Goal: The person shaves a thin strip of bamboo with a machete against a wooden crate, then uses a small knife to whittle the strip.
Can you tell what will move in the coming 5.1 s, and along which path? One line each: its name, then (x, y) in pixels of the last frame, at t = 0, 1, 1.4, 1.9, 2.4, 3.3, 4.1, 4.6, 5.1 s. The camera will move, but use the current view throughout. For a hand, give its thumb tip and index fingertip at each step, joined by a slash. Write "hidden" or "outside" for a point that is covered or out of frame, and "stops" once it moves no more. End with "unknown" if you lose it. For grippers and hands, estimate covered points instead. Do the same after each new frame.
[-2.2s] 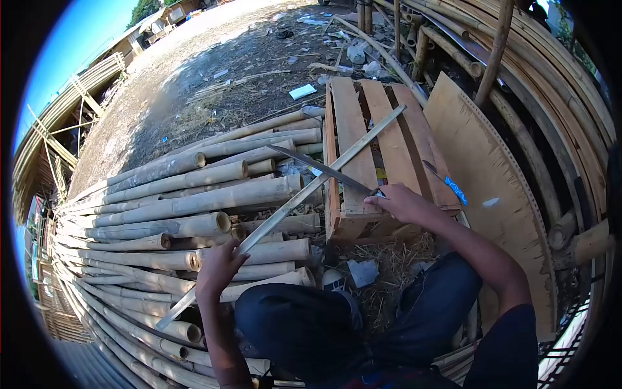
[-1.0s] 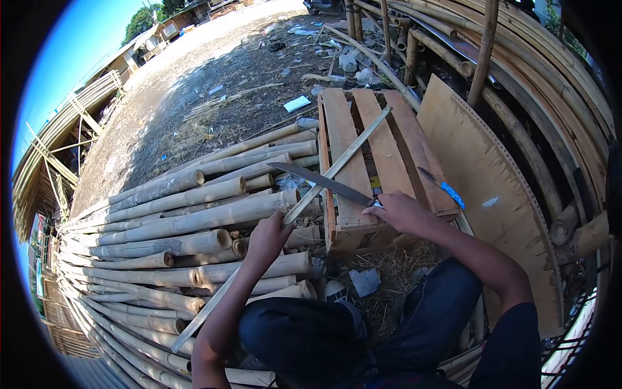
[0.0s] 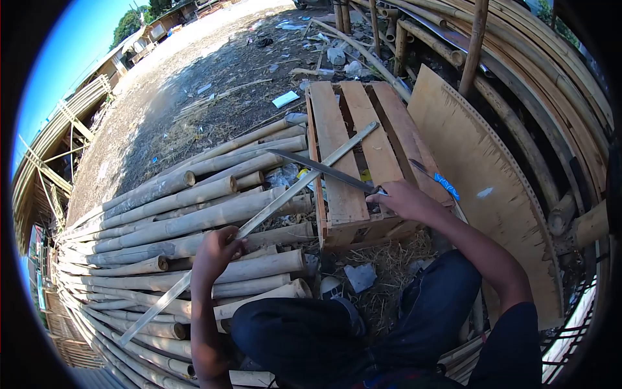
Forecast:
thin bamboo strip: (251, 226) (228, 236) (243, 237) (239, 251) (240, 253) (252, 244) (239, 254) (247, 243) (244, 252)
machete: (338, 175) (362, 150) (339, 171) (358, 156) (359, 157) (329, 189) (361, 156) (348, 170) (339, 176)
left hand: (246, 242)/(237, 234) (204, 266)/(201, 257) (222, 266)/(215, 255) (225, 280)/(217, 268) (225, 285)/(217, 275) (232, 279)/(225, 269) (222, 285)/(212, 285) (227, 274)/(215, 278) (226, 289)/(218, 287)
right hand: (367, 196)/(387, 198) (388, 177)/(409, 190) (369, 196)/(390, 199) (378, 188)/(396, 189) (379, 190)/(396, 193) (361, 212)/(378, 202) (388, 185)/(405, 186) (377, 197)/(395, 195) (375, 200)/(393, 198)

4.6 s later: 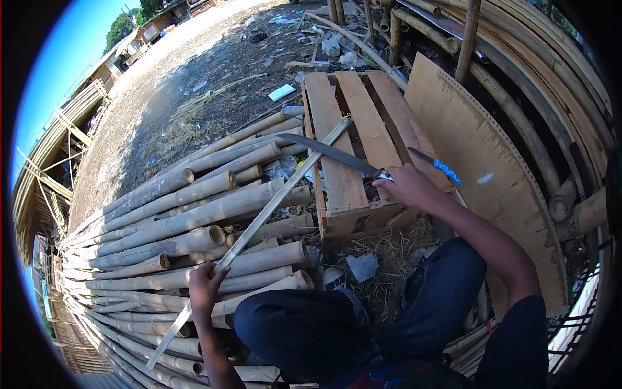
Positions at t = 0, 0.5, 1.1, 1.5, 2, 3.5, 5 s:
thin bamboo strip: (247, 236) (244, 246) (230, 244) (248, 236) (241, 240) (245, 243) (262, 233)
machete: (345, 159) (336, 165) (356, 147) (331, 173) (370, 142) (331, 176) (321, 187)
left hand: (227, 268)/(215, 273) (227, 283)/(220, 282) (225, 269)/(209, 274) (230, 266)/(212, 272) (220, 279)/(207, 286) (226, 280)/(210, 289) (252, 258)/(243, 253)
right hand: (375, 184)/(394, 183) (374, 188)/(392, 186) (378, 175)/(398, 178) (376, 187)/(397, 187) (395, 167)/(411, 173) (369, 193)/(389, 187) (361, 205)/(383, 201)

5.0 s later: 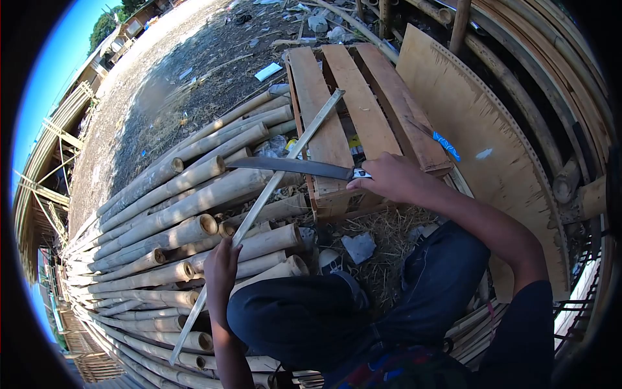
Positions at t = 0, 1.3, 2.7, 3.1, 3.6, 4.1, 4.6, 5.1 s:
thin bamboo strip: (249, 220) (231, 234) (243, 232) (240, 238) (239, 234) (236, 237) (233, 242) (240, 221)
machete: (307, 167) (317, 146) (316, 152) (364, 113) (340, 131) (345, 110) (345, 116) (341, 126)
left hand: (241, 247)/(232, 242) (226, 255)/(211, 267) (239, 253)/(222, 263) (233, 264)/(217, 276) (238, 255)/(220, 267) stops
right hand: (351, 185)/(376, 180) (353, 169)/(378, 168) (361, 174)/(384, 164) (389, 149)/(408, 155) (377, 157)/(396, 159) (377, 144)/(395, 154) (374, 148)/(393, 159) (377, 151)/(397, 159)

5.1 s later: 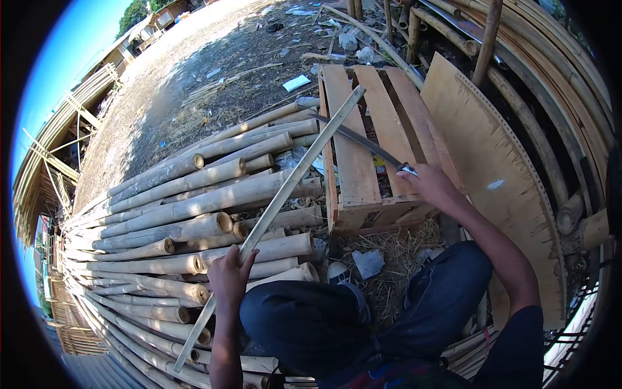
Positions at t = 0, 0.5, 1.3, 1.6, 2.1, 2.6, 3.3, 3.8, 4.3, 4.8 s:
thin bamboo strip: (263, 223) (258, 236) (264, 238) (259, 237) (257, 242) (259, 246) (258, 250) (240, 229) (267, 237) (263, 236)
machete: (369, 146) (398, 109) (361, 151) (343, 171) (345, 167) (369, 147) (366, 142) (396, 135) (338, 180) (365, 144)
left hand: (257, 252)/(237, 262) (250, 259)/(233, 268) (255, 263)/(236, 269) (254, 256)/(236, 265) (251, 264)/(233, 273) (245, 274)/(228, 281) (247, 281)/(231, 285) (229, 290)/(216, 298) (253, 272)/(236, 278) (245, 269)/(230, 277)
right hand: (400, 172)/(417, 181) (414, 145)/(412, 159) (386, 185)/(402, 188) (381, 196)/(399, 196) (379, 194)/(398, 196) (394, 179)/(411, 187) (395, 174)/(410, 180) (411, 164)/(424, 182) (372, 204)/(392, 200) (392, 178)/(406, 190)

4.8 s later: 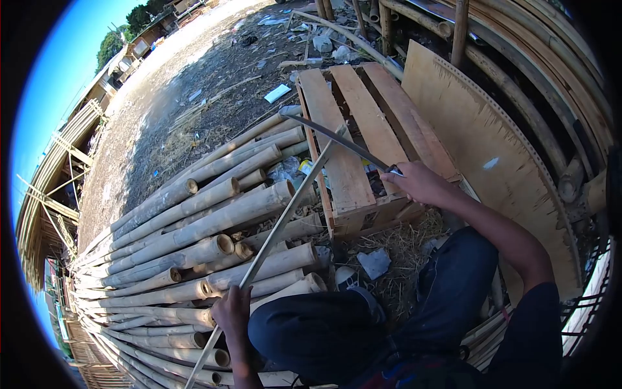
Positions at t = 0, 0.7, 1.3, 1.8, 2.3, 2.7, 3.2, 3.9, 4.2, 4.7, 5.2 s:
thin bamboo strip: (262, 254) (257, 254) (249, 242) (258, 242) (257, 243) (258, 243) (264, 239) (274, 253) (272, 256) (274, 249) (270, 249)
machete: (350, 146) (333, 167) (370, 139) (335, 161) (358, 136) (319, 183) (379, 126) (323, 193) (353, 141) (350, 147) (325, 181)
left hand: (250, 288)/(237, 298) (248, 280)/(237, 290) (241, 275)/(228, 287) (253, 263)/(241, 270) (250, 266)/(241, 275) (251, 263)/(243, 270) (254, 271)/(239, 280) (265, 289)/(258, 299) (264, 291)/(257, 299) (264, 285)/(258, 293) (261, 281)/(260, 279)
right hand: (382, 177)/(398, 186) (368, 198)/(387, 195) (385, 158)/(392, 177) (364, 187)/(384, 197) (380, 165)/(394, 181) (356, 209)/(376, 203) (390, 148)/(401, 167) (366, 208)/(384, 202) (382, 170)/(400, 175) (381, 171)/(400, 181) (367, 201)/(387, 195)

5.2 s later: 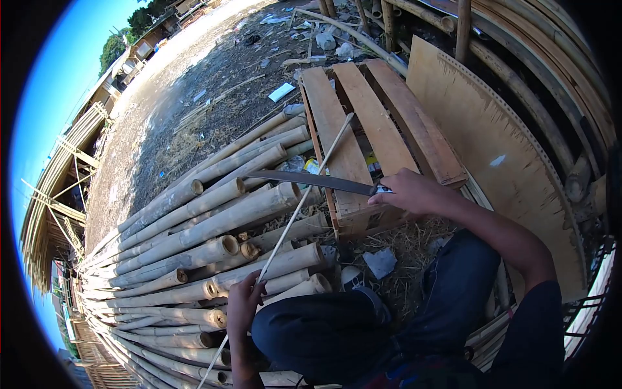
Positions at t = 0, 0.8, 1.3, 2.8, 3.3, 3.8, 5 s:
machete: (328, 182) (324, 186) (345, 157) (317, 190) (327, 182) (324, 183) (335, 148)
right hand: (371, 202)/(391, 196) (369, 199)/(393, 198) (382, 181)/(404, 184) (359, 207)/(384, 204) (365, 199)/(392, 199) (366, 197)/(396, 195) (366, 185)/(392, 189)

